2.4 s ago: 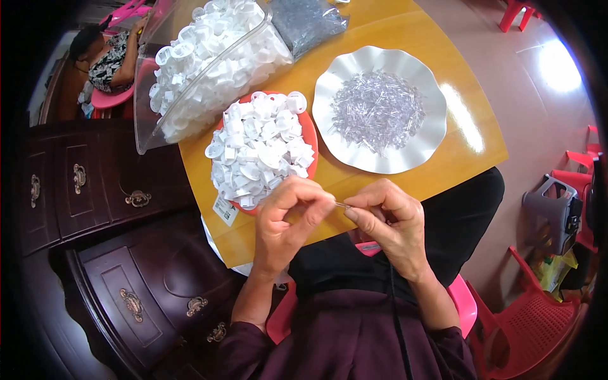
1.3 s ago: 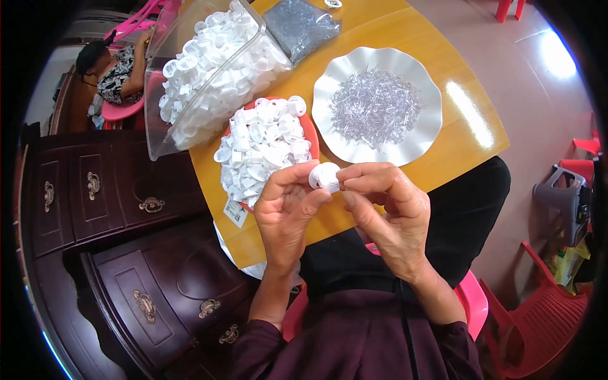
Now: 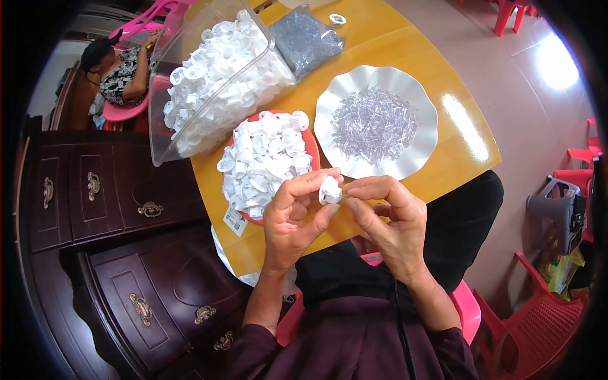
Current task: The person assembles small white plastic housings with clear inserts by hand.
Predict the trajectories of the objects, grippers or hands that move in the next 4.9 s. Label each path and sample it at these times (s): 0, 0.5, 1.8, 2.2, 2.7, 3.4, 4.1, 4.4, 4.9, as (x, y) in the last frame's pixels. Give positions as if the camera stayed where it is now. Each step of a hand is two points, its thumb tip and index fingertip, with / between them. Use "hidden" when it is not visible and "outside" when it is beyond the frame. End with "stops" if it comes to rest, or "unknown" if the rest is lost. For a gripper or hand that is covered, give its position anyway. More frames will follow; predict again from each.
white plastic housing: (330, 191) (333, 194) (343, 207) (181, 97) hidden hidden hidden hidden hidden
small clear insert: (344, 194) (346, 193) (350, 208) hidden hidden hidden hidden hidden hidden
small clear insert: hidden hidden hidden hidden hidden (382, 145) (354, 196) (341, 208) (347, 211)
left hand: (334, 212)/(325, 179) (338, 211)/(329, 181) (342, 229)/(340, 204) (188, 109)/(170, 91) (242, 135)/(235, 114) (348, 179)/(351, 164) (347, 202)/(342, 194) (334, 212)/(329, 210) (308, 172)/(301, 154)
right hand: (350, 204)/(354, 194) (355, 202)/(359, 193) (353, 214)/(355, 213) (394, 164)/(398, 151) (389, 152)/(393, 144) (387, 153)/(387, 146) (362, 194)/(358, 188) (351, 208)/(350, 206) (351, 209)/(351, 208)

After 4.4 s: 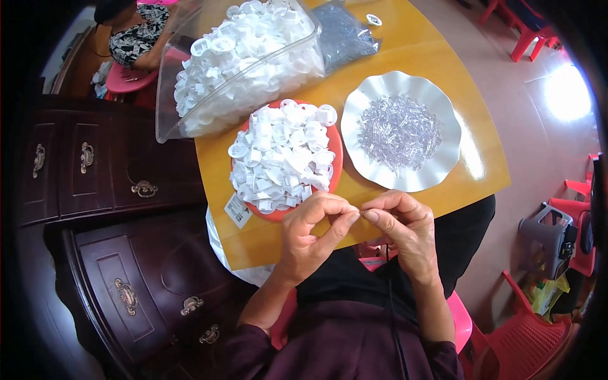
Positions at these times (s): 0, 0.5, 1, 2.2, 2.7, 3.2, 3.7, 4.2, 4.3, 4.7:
small clear insert: (360, 211) (365, 215) (379, 209) (379, 214) (384, 225) (375, 222) (380, 220) (386, 219) stops
left hand: (353, 214)/(348, 211) (327, 169)/(324, 150) (318, 164)/(312, 156) (334, 173)/(330, 150) (344, 219)/(359, 187) (343, 213)/(358, 189) (353, 213)/(365, 189) (367, 235)/(372, 192) (368, 235)/(371, 192) (366, 238)/(369, 197)
right hand: (371, 212)/(369, 210) (370, 213)/(369, 212) (385, 210)/(381, 208) (388, 213)/(385, 210) (388, 233)/(394, 226) (375, 229)/(384, 221) (381, 227)/(390, 219) (389, 224)/(395, 216) stops

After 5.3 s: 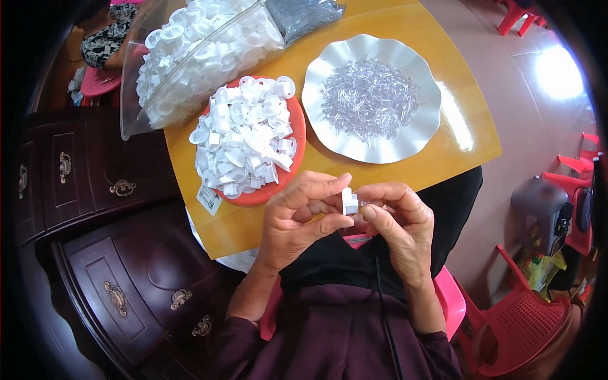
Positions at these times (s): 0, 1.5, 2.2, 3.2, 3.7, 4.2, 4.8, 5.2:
small clear insert: hidden hidden (382, 117) (364, 116) (355, 140) (318, 217) (321, 202) (325, 195)
left hand: (346, 222)/(344, 175) (244, 98)/(239, 62) (350, 143)/(356, 116) (355, 122)/(353, 112) (340, 145)/(337, 138) (308, 221)/(306, 214) (297, 183)/(281, 154) (288, 177)/(277, 153)
right hand: (362, 209)/(363, 199) (389, 135)/(396, 129) (388, 124)/(392, 121) (367, 129)/(375, 111) (363, 150)/(363, 145) (325, 215)/(321, 219) (334, 204)/(331, 204) (337, 200)/(334, 201)

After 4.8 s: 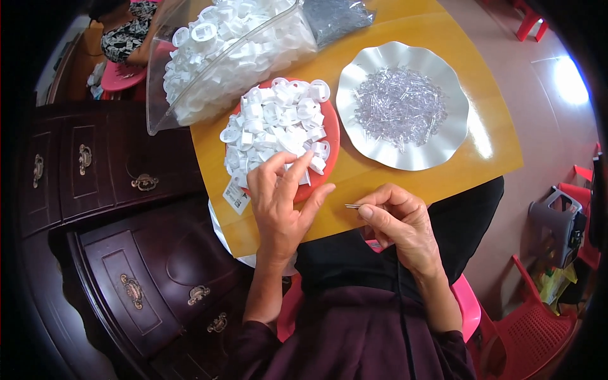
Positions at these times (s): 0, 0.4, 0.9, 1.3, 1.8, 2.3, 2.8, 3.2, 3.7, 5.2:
white plastic housing: (317, 165) (316, 166) (329, 194) (338, 192) (337, 193) (345, 195) (359, 198) (361, 203) (206, 41) hidden
small clear insert: (351, 206) (355, 199) (351, 206) (355, 201) (354, 202) (358, 198) (367, 199) hidden hidden hidden
left hand: (328, 186)/(314, 156) (319, 179)/(310, 156) (323, 212)/(321, 170) (330, 210)/(329, 167) (330, 212)/(331, 168) (338, 215)/(341, 175) (354, 219)/(356, 177) (357, 223)/(360, 188) (214, 56)/(205, 24) (358, 202)/(358, 198)
right hand: (364, 208)/(361, 208) (367, 205)/(364, 205) (356, 217)/(361, 206) (358, 209)/(364, 201) (358, 210)/(366, 200) (364, 207)/(367, 202) (375, 202)/(374, 199) (371, 208)/(375, 208) (404, 155)/(411, 146) (373, 202)/(373, 194)

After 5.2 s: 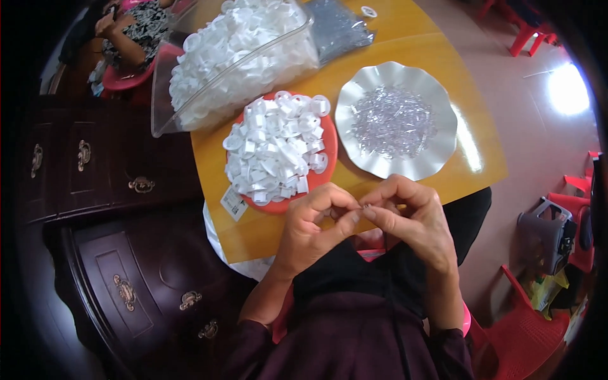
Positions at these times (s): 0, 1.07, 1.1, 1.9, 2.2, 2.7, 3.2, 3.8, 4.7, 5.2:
white plastic housing: hidden (284, 161) (287, 162) (337, 179) (340, 182) (341, 186) (342, 188) (344, 190) (359, 200) (261, 115)
small clear insert: (362, 208) (352, 206) (351, 206) (353, 186) (354, 187) (354, 189) (356, 191) (356, 192) hidden hidden
left hand: (353, 209)/(353, 206) (289, 172)/(275, 155) (291, 173)/(276, 157) (329, 194)/(332, 182) (333, 196)/(337, 186) (340, 202)/(316, 166) (342, 205)/(318, 165) (344, 207)/(324, 170) (361, 214)/(351, 200) (266, 132)/(246, 106)
right hand: (367, 209)/(366, 203) (360, 209)/(365, 208) (359, 210)/(364, 208) (362, 193)/(363, 186) (361, 192)/(362, 187) (362, 194)/(362, 191) (364, 197)/(366, 189) (362, 199)/(365, 188) (370, 199)/(372, 199) (480, 357)/(487, 348)

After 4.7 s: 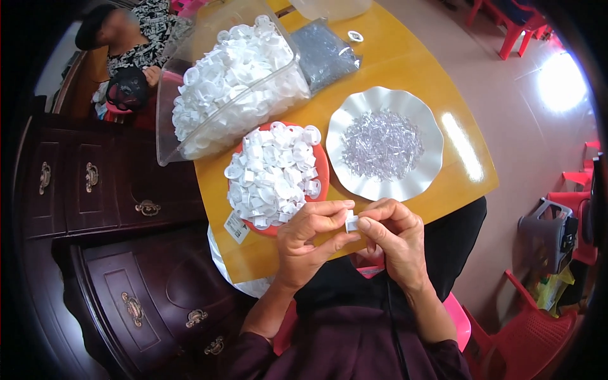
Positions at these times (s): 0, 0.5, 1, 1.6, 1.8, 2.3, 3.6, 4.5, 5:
white plastic housing: (351, 222) (257, 149) hidden hidden hidden hidden hidden hidden hidden
white plastic housing: hidden hidden hidden hidden hidden (314, 193) (345, 190) (347, 189) (351, 196)
small clear insert: hidden hidden hidden hidden hidden (391, 114) (360, 193) stops
left hand: (354, 235)/(343, 223) (262, 164)/(242, 142) (280, 139)/(278, 112) (312, 148)/(309, 128) (307, 152)/(307, 131) (315, 201)/(316, 175) (346, 198)/(344, 194) (340, 194)/(343, 174) (343, 204)/(340, 172)
right hand: (362, 221)/(364, 221) (465, 364)/(468, 356) unknown

